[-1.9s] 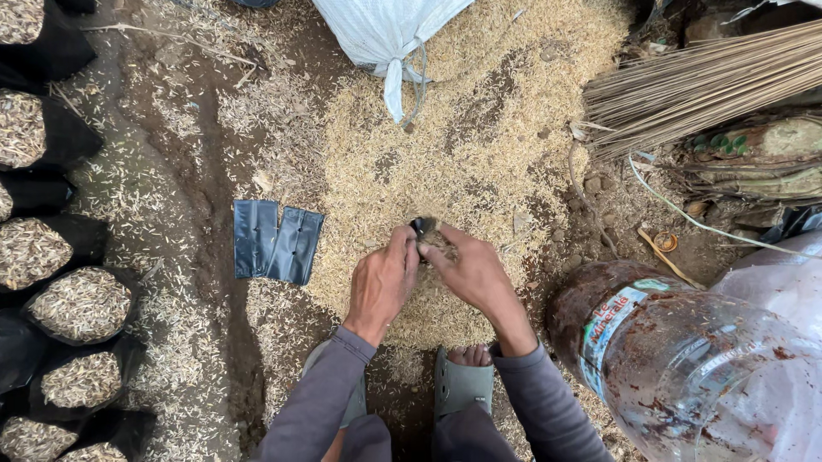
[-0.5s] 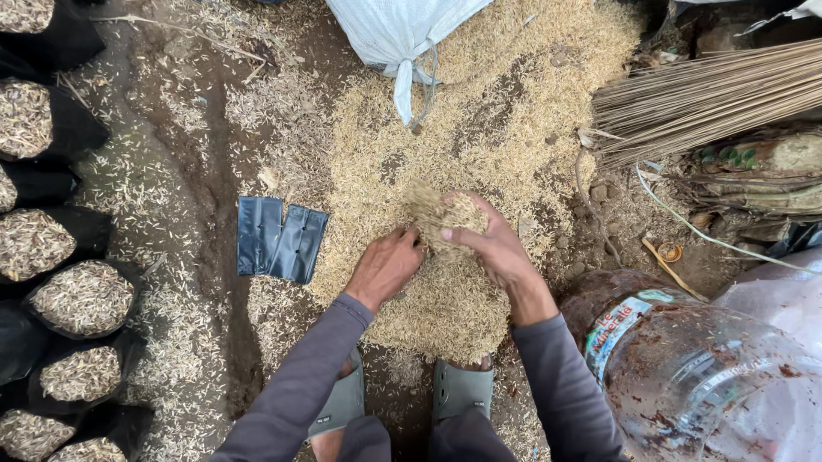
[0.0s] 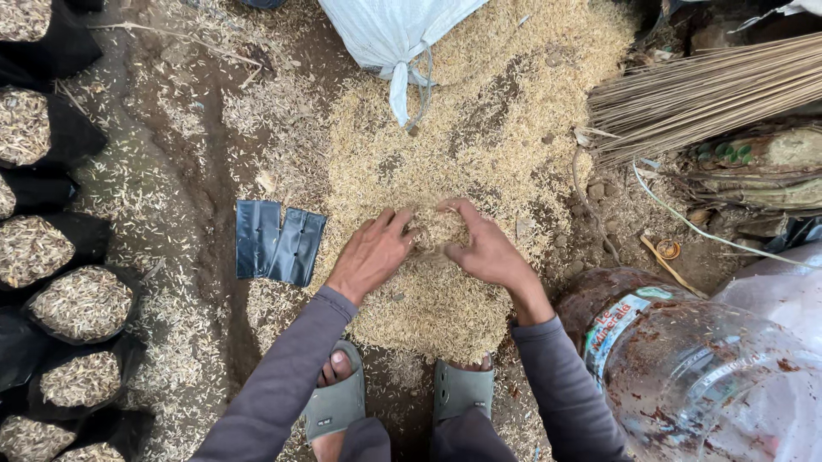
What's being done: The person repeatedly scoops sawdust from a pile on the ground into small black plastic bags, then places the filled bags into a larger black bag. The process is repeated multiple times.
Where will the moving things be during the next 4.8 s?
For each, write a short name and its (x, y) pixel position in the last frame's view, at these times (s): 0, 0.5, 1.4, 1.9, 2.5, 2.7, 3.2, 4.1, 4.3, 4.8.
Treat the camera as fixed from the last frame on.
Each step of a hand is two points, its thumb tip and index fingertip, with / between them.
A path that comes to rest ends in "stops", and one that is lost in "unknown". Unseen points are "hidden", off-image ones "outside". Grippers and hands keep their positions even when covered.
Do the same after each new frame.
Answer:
left hand: (395, 244)/(397, 242) (407, 251)/(405, 243) (423, 230)/(406, 203) (425, 248)/(420, 223) (427, 243)/(409, 221) (424, 236)/(408, 197) (425, 239)/(420, 212) (446, 242)/(425, 210) (434, 233)/(415, 238) (426, 246)/(416, 256)
right hand: (440, 248)/(435, 205) (435, 233)/(441, 222) (454, 239)/(460, 226) (461, 241)/(458, 223) (429, 240)/(436, 208) (462, 241)/(457, 224) (439, 241)/(437, 232) (443, 299)/(465, 260) (441, 310)/(446, 274) (453, 251)/(460, 218)

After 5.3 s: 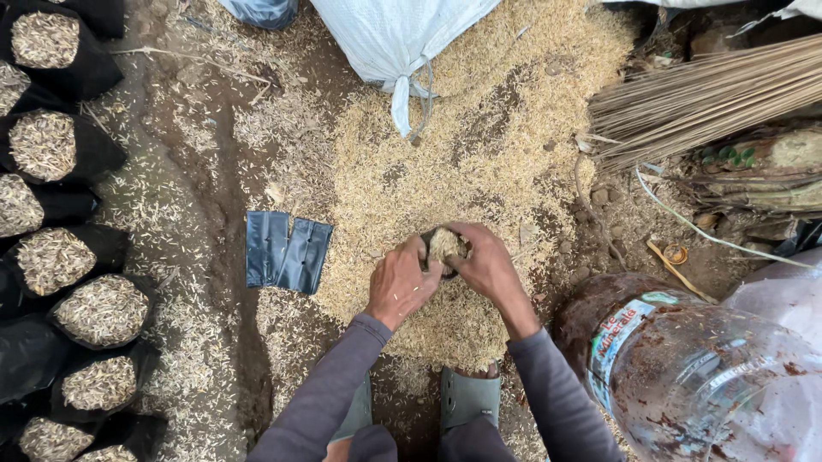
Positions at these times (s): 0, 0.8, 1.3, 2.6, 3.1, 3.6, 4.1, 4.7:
small black plastic bag with husk filling: (443, 248) (441, 261) outside outside stops
bunch of folded black plastic bags: (306, 255) (306, 255) (306, 255) (306, 255) (335, 268) (376, 279) (381, 290) (358, 273)
left hand: (434, 255)/(425, 252) (433, 268)/(428, 230) outside (298, 273)/(265, 257) (316, 271)/(314, 265) (365, 289)/(365, 262) (357, 286)/(381, 291) (344, 282)/(361, 277)
right hand: (448, 259)/(445, 227) (449, 263)/(455, 241) (425, 283)/(418, 265) (417, 292)/(417, 294) (380, 294)/(379, 261) (378, 284)/(379, 279) (376, 302)/(378, 302) (416, 278)/(399, 286)

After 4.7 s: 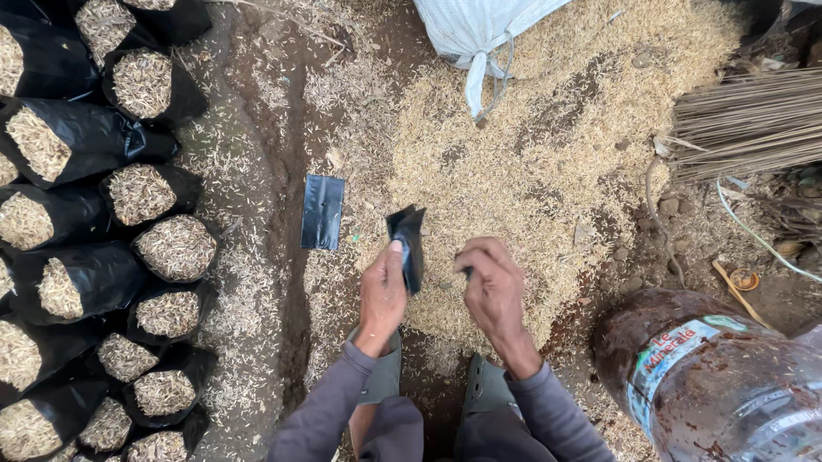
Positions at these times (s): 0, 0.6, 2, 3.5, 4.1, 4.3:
bunch of folded black plastic bags: (407, 248) (435, 262) (408, 242) (442, 253) (438, 254) (445, 254)
left hand: (398, 252)/(413, 250) (423, 253)/(440, 251) (391, 240)/(407, 247) (403, 253)/(414, 244) (422, 249)/(415, 241) (431, 256)/(421, 258)
right hand: (470, 257)/(453, 264) (431, 270)/(450, 282) (470, 243)/(464, 240) (479, 244)/(470, 242) (439, 250)/(436, 243) (441, 244)/(439, 240)

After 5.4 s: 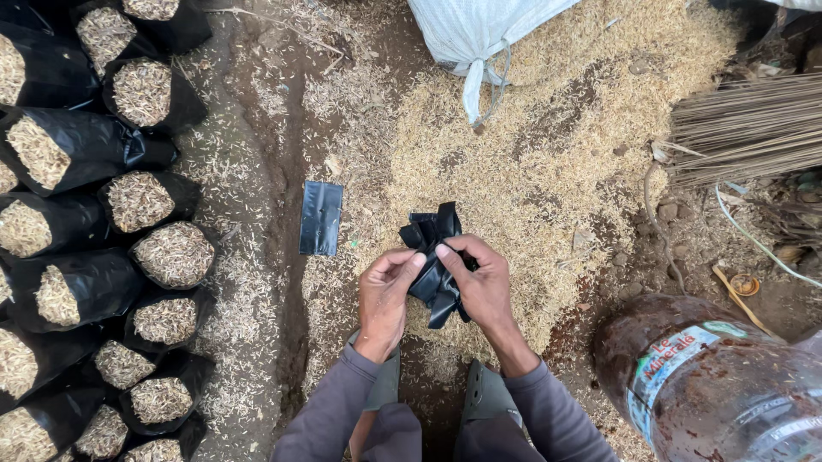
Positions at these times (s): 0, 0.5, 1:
left hand: (419, 261)/(418, 254) (381, 253)/(399, 246) (397, 252)/(397, 243)

